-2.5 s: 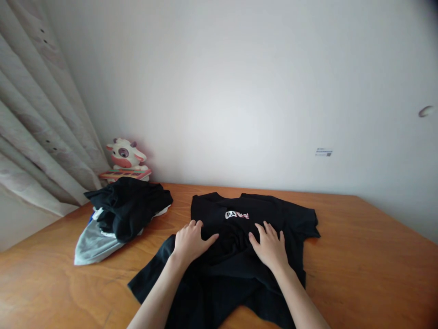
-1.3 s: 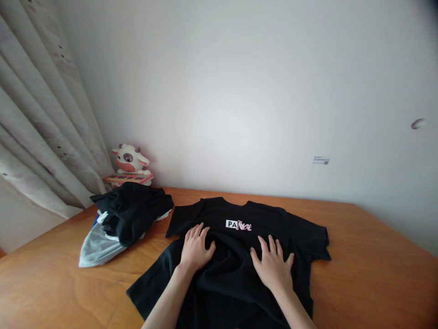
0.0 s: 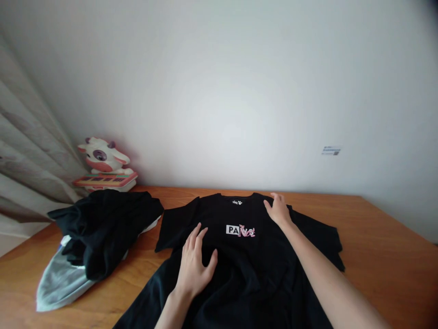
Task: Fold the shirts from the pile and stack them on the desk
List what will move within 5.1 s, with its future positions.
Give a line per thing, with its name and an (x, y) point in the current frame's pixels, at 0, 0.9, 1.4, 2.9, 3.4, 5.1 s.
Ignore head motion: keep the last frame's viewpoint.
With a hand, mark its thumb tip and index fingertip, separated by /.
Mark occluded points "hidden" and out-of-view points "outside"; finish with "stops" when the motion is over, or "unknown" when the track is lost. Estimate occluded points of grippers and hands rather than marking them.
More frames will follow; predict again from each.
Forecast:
black T-shirt with pink and white logo: (240, 270) (236, 265) (240, 269) (245, 287) (249, 285) (252, 298)
left hand: (211, 249)/(208, 228) (200, 216)/(199, 210) (172, 225)/(162, 229) (184, 327)/(186, 269) (169, 289)/(178, 280) (212, 255)/(212, 240)
right hand: (268, 200)/(268, 197) (261, 214)/(270, 208) (302, 234)/(313, 231) (320, 301)/(311, 281) outside (323, 320)/(321, 300)

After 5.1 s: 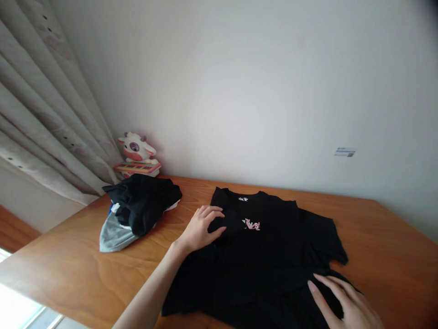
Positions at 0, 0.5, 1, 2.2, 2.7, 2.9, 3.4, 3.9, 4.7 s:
black T-shirt with pink and white logo: (252, 263) (246, 261) (246, 254) (250, 258) (245, 255) (246, 256) (250, 257) (259, 252) (236, 242)
left hand: (222, 228)/(223, 218) (210, 238)/(212, 232) (224, 207)/(230, 205) (232, 213)/(225, 202) (231, 213)/(225, 202) (231, 213)/(225, 202) (263, 215)/(258, 208) (277, 209)/(281, 208) (297, 221)/(291, 210)
right hand: (309, 286)/(312, 275) (239, 219)/(245, 223) (239, 218)/(241, 213) (317, 229)/(339, 238) (286, 226)/(285, 217) (281, 245)/(279, 231) (293, 247)/(287, 244) (293, 255)/(284, 252) (297, 244)/(291, 236)

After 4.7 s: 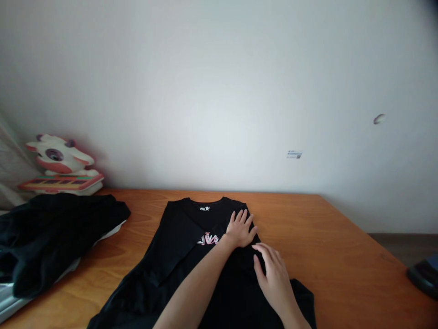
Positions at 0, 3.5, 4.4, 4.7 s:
black T-shirt with pink and white logo: (194, 267) outside (197, 287) (196, 286)
left hand: (258, 228)/(254, 216) (89, 303)/(93, 287) (147, 220)/(143, 216) (152, 222)/(155, 211)
right hand: (256, 257)/(251, 248) (301, 296)/(302, 291) (258, 223)/(262, 221) (253, 220)/(252, 217)

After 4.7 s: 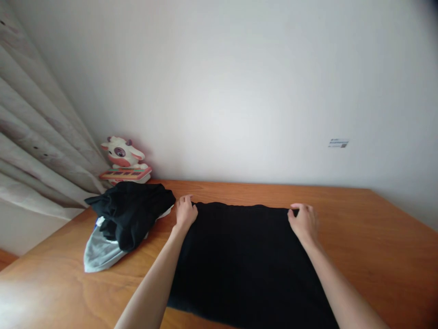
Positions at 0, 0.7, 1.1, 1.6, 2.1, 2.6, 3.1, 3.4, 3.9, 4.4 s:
black T-shirt with pink and white logo: (243, 260) (241, 253) (239, 264) (239, 280) (273, 256) (365, 271) (416, 294) (406, 289) (379, 282) (379, 282)
left hand: (195, 206)/(196, 197) (207, 220)/(203, 209) (195, 219)/(197, 214) (199, 227)/(199, 220) (221, 244)/(227, 241) (227, 252)/(232, 256) (229, 254)/(234, 256) (229, 254)/(234, 256) (214, 231)/(214, 229) (202, 233)/(201, 226)
right hand: (290, 210)/(288, 207) (262, 225)/(263, 213) (274, 224)/(278, 215) (269, 232)/(266, 222) (273, 238)/(273, 221) (346, 248)/(371, 252) (400, 269)/(426, 277) (397, 267)/(426, 276) (274, 243)/(276, 230) (260, 238)/(261, 230)

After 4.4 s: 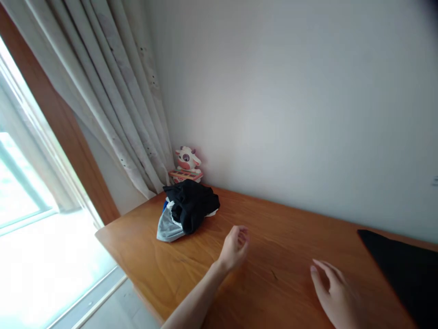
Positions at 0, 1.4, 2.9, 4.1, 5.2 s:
black T-shirt with white stripe and red logo: (190, 201) (273, 248) (284, 267) (288, 294) (290, 275)
left hand: (248, 238)/(248, 232) (268, 257)/(266, 241) (260, 251)/(261, 254) (253, 283)/(264, 295) (276, 265)/(272, 255)
right hand: (313, 269)/(313, 261) (324, 274)/(321, 260) (264, 300)/(258, 301) (263, 247)/(269, 246) (320, 272)/(322, 257)

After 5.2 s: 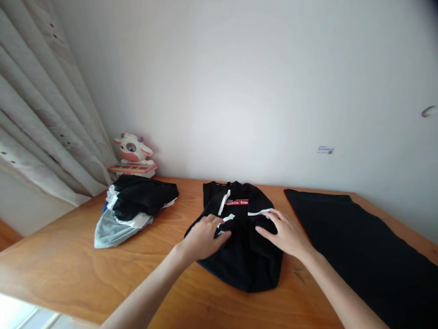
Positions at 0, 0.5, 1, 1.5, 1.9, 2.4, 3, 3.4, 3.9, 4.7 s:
black T-shirt with white stripe and red logo: (240, 236) (241, 230) (238, 236) (240, 264) (240, 259) (232, 255) (231, 253) (233, 251) (232, 249) (235, 251)
left hand: (227, 231)/(225, 224) (189, 209)/(188, 212) (184, 217)/(179, 221) (173, 244)/(165, 246) (214, 227)/(210, 215) (170, 203)/(174, 206) (185, 211)/(185, 204) (187, 209)/(188, 206) (194, 183)/(190, 187) (212, 202)/(220, 192)
right hand: (259, 225)/(261, 215) (304, 234)/(308, 246) (286, 240)/(284, 242) (304, 272)/(313, 283) (285, 228)/(278, 224) (282, 219)/(282, 215) (225, 218)/(224, 212) (227, 218)/(224, 212) (227, 213)/(225, 209) (226, 215)/(223, 213)

